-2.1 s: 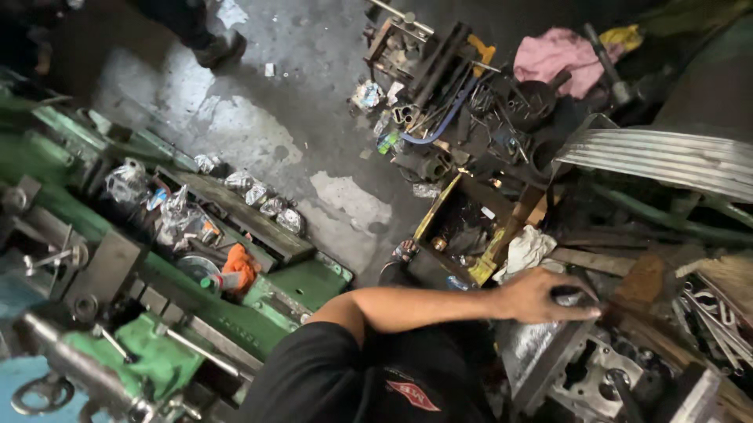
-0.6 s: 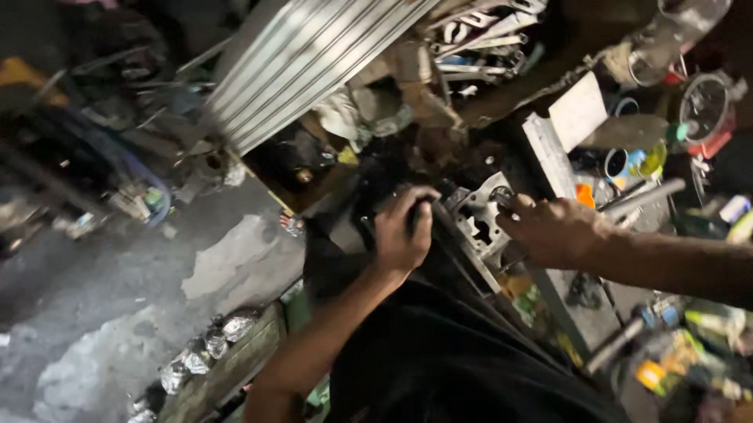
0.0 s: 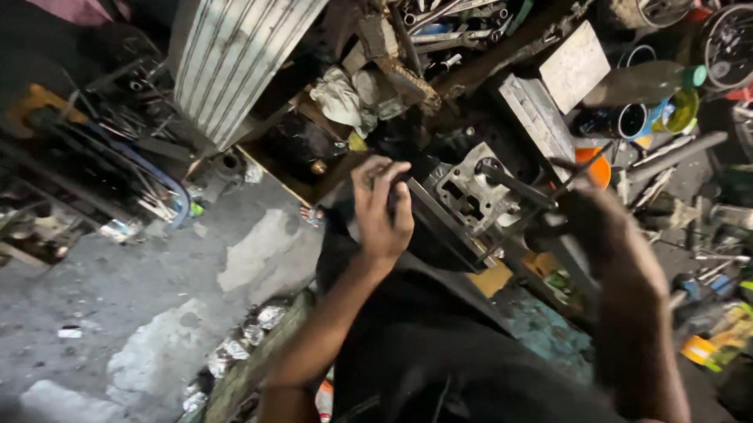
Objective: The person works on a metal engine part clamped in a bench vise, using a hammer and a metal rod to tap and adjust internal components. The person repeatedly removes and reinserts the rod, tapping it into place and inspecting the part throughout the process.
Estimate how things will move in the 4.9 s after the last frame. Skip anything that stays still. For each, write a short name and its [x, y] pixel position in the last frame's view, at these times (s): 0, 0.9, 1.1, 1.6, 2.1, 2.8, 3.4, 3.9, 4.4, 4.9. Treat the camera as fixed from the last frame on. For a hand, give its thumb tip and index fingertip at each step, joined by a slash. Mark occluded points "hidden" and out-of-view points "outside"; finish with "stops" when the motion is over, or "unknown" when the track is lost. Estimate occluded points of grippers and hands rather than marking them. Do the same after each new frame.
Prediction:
T-handle metal rod tool: [544, 202] [504, 220] [499, 225] [545, 206] [521, 183] [513, 177] [518, 201] [549, 203] stops
metal engine cylinder head: [475, 192] [475, 192] [475, 192] [475, 192] [475, 192] [475, 192] [475, 192] [473, 196] [475, 196] [467, 178]
left hand: [401, 182]/[402, 165] [471, 265]/[460, 230] [467, 271]/[443, 221] [620, 185]/[660, 122] [466, 239]/[458, 234] [622, 116]/[647, 56] [428, 168]/[427, 155] [428, 191]/[433, 160] [415, 180]/[420, 153] [381, 230]/[380, 201]
right hand: [581, 175]/[559, 172] [521, 217]/[506, 168] [519, 228]/[521, 186] [543, 186]/[510, 189] [521, 194]/[513, 161] [502, 171]/[488, 177] [499, 220]/[483, 216] [498, 212]/[489, 216] [504, 200]/[490, 187] [494, 181]/[478, 173]

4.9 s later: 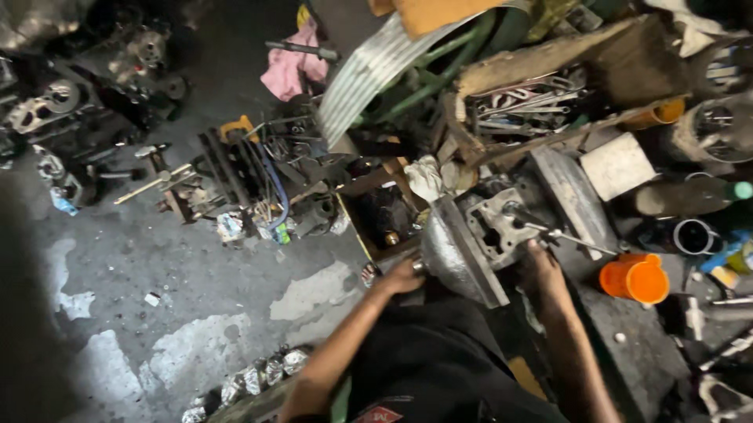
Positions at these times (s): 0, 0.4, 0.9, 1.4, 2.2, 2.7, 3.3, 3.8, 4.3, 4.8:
T-handle metal rod tool: [551, 233] [551, 233] [551, 233] [551, 233] [551, 233] [556, 248] [573, 259] [570, 256] [570, 246] [562, 250]
metal engine cylinder head: [502, 223] [504, 218] [521, 223] [529, 234] [524, 243] [515, 254] stops
steel bench vise handle: [398, 268] [448, 300] [415, 247] [437, 282] [418, 264] [397, 256] [397, 225] [433, 283] [428, 271] [425, 270]
left hand: [426, 277]/[432, 253] [454, 306]/[452, 289] [429, 239]/[424, 233] [459, 312]/[459, 300] [439, 251]/[422, 225] [393, 228]/[406, 223] [378, 185]/[376, 170] [478, 337]/[472, 328] [463, 323]/[454, 308] [459, 323]/[452, 305]
right hand: [533, 245]/[523, 242] [537, 233]/[522, 232] [537, 234]/[530, 228] [542, 239]/[526, 234] [539, 253]/[530, 243] [625, 267]/[600, 275] [588, 211]/[577, 219] [573, 224]/[565, 214] [588, 211]/[571, 215] [579, 222]/[563, 223]

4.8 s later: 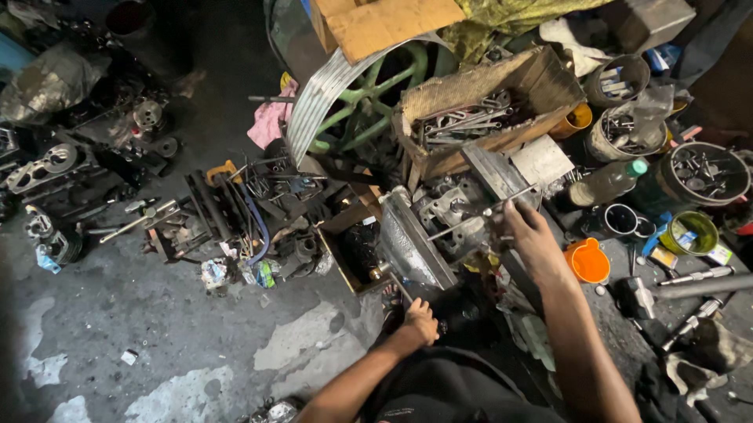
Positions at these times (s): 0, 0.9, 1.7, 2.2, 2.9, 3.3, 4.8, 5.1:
left hand: [438, 339]/[431, 324] [424, 311]/[412, 322] [425, 293]/[426, 293] [427, 298]/[425, 292] [426, 299]/[427, 291] [425, 294]/[422, 282] [415, 275]/[422, 282] [408, 272]/[414, 276]
right hand: [508, 205]/[499, 209] [459, 288]/[461, 298] [442, 303]/[443, 302] [447, 300]/[448, 297] [448, 301]/[446, 299] [448, 300]/[447, 299] [451, 314]/[453, 313] [452, 314]/[454, 312]

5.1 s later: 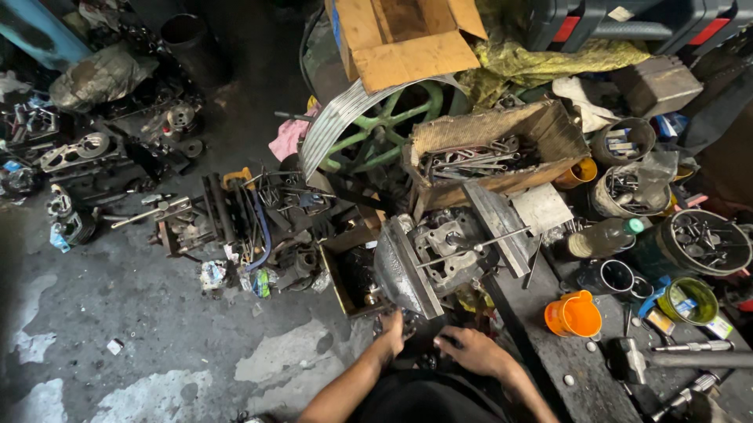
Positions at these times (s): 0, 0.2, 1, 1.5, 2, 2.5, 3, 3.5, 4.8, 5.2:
T-handle metal rod tool: [476, 247] [476, 247] [476, 247] [476, 247] [476, 247] [476, 247] [455, 242] [442, 260] [453, 275] [438, 289]
steel bench vise handle: [387, 309] [385, 310] [368, 309] [371, 300] [369, 297] [369, 297] [369, 297] hidden hidden hidden
left hand: [401, 295]/[406, 301] [398, 295]/[398, 296] [409, 315]/[416, 299] [397, 302]/[397, 295] [367, 405]/[356, 405] [380, 341]/[379, 334] [366, 289]/[373, 288] [399, 272]/[405, 275] [421, 301]/[407, 305] [395, 296]/[400, 268]
right hand: [437, 342]/[440, 341] [436, 337]/[440, 339] [436, 331]/[441, 316] [428, 350]/[432, 347] [442, 373]/[444, 367] [489, 335]/[482, 332] [484, 252]/[476, 223] [454, 281]/[435, 248] [475, 285]/[459, 252] [438, 297]/[441, 286]

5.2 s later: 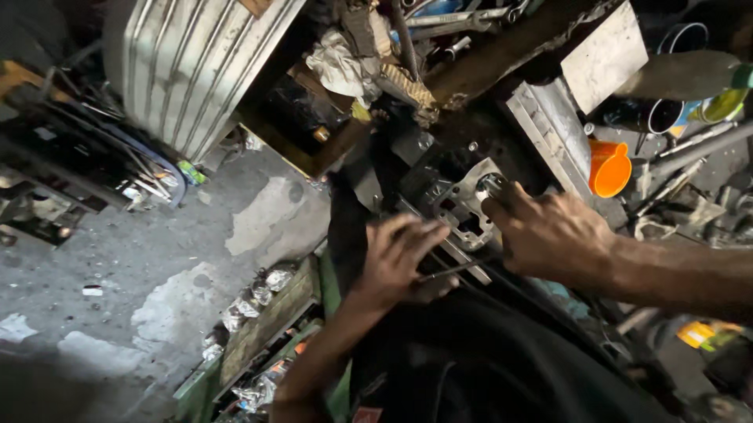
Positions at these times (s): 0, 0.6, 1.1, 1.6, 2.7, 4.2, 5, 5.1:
T-handle metal rod tool: [506, 235] [533, 218] [501, 210] [552, 217] [529, 225] [546, 218] [655, 255] [683, 247]
left hand: [457, 273]/[443, 223] [666, 149]/[627, 101] [458, 267]/[443, 221] [678, 133]/[707, 13] [452, 268]/[439, 201] [527, 222]/[495, 146] [536, 84]/[527, 61] [471, 118]/[468, 105]
right hand: [504, 237]/[490, 201] [598, 212]/[559, 197] [516, 208]/[509, 170] [514, 214]/[505, 186] [529, 234]/[528, 190] [526, 228]/[515, 196] [699, 261]/[652, 259] [712, 269]/[658, 258]

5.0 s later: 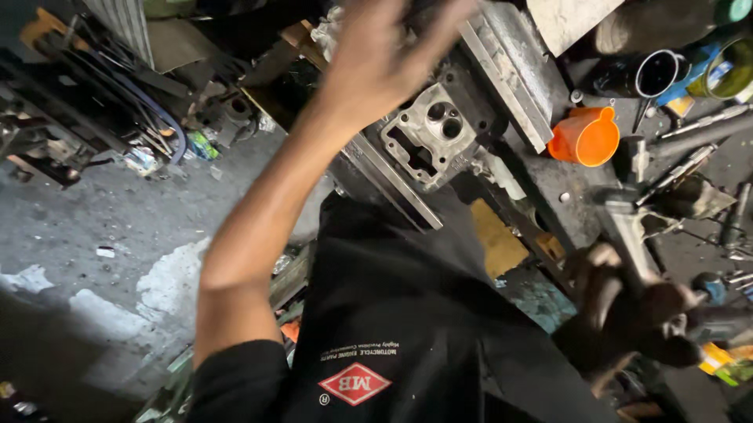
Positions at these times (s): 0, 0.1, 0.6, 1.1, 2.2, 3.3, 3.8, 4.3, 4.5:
T-handle metal rod tool: [635, 264] [670, 259] [630, 214] [594, 191] [468, 194] [506, 195] [492, 175] [504, 191] [511, 201]
left hand: [471, 24]/[467, 2] [397, 53]/[394, 38] [384, 125]/[384, 120] [403, 128]/[395, 129] [383, 143]/[375, 112] [387, 151]/[380, 144] [394, 151]/[383, 138] [396, 159]/[385, 144] [393, 157]/[382, 145]
right hand: [676, 269]/[625, 263] [691, 279]/[634, 264] [647, 227]/[634, 199] [600, 208]/[579, 195] [498, 171]/[479, 145] [528, 174]/[519, 173] [456, 206]/[463, 186] [480, 171]/[477, 165] [517, 189]/[516, 176]

